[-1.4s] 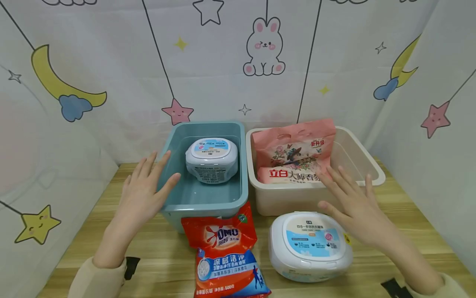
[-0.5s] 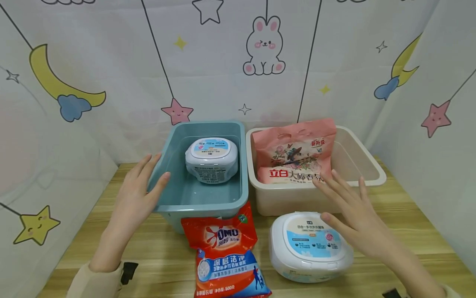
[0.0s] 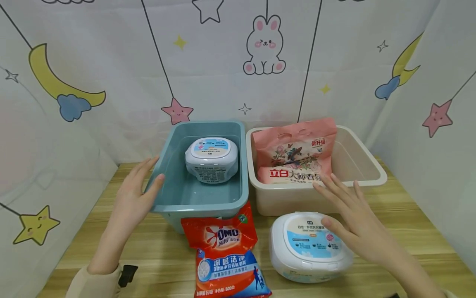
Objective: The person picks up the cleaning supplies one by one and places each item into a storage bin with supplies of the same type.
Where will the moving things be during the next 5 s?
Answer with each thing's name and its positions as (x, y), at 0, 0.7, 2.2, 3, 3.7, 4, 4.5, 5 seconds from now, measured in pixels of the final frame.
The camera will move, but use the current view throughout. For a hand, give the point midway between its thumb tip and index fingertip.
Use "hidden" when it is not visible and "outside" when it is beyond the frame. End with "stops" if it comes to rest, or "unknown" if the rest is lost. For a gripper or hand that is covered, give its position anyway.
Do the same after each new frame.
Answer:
left hand: (159, 166) (155, 168) (146, 174) (145, 177) (146, 181) stops
right hand: (312, 201) (312, 210) (310, 235) (311, 242) (310, 246) stops

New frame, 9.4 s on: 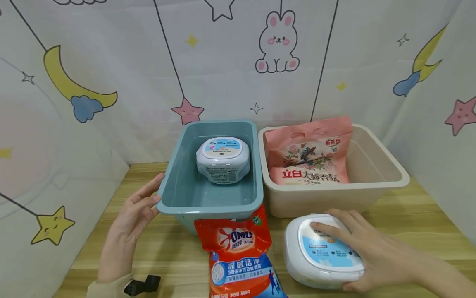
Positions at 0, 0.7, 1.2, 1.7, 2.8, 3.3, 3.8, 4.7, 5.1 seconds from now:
white laundry pod box with blue label: (326, 251) (327, 249) (326, 246) (323, 243) (318, 223) (317, 216) (313, 211) (299, 200) (294, 195)
right hand: (320, 253) (321, 253) (320, 249) (317, 247) (311, 231) (310, 224) (306, 219) (293, 207) (289, 202)

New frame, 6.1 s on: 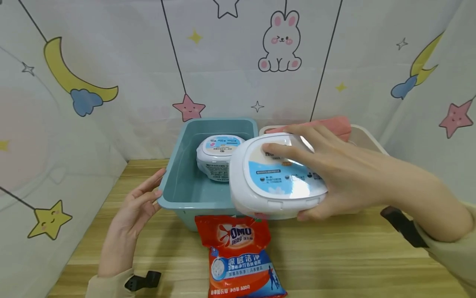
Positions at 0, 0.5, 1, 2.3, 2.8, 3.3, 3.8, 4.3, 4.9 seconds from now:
white laundry pod box with blue label: (280, 176) (264, 166) (248, 162) (225, 161) (220, 164) (220, 165) (216, 165) stops
right hand: (275, 183) (262, 171) (246, 169) (222, 163) (217, 165) (217, 164) (214, 164) (212, 164) (208, 164)

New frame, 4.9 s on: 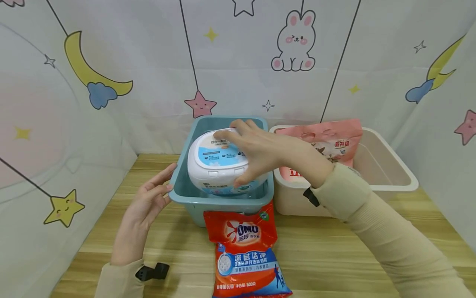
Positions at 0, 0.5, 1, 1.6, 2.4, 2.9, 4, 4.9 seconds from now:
white laundry pod box with blue label: (227, 162) (224, 163) (224, 163) (220, 164) (221, 168) (221, 174) (226, 180) (225, 182)
right hand: (220, 161) (216, 161) (213, 163) (207, 164) (206, 166) (207, 171) (214, 179) (219, 181)

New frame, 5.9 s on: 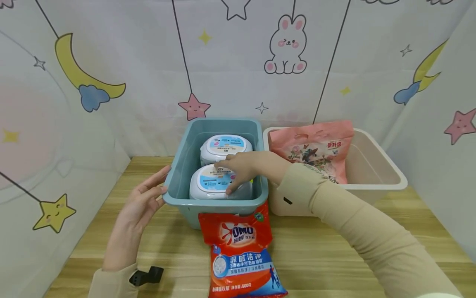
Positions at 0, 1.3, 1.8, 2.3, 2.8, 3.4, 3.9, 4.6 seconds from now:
left hand: (168, 175) (166, 175) (163, 174) (162, 174) (164, 176) (170, 180) (181, 185) (199, 189)
right hand: (216, 178) (230, 169) (236, 166) (248, 165) (260, 167) (284, 169) (297, 177) (314, 180)

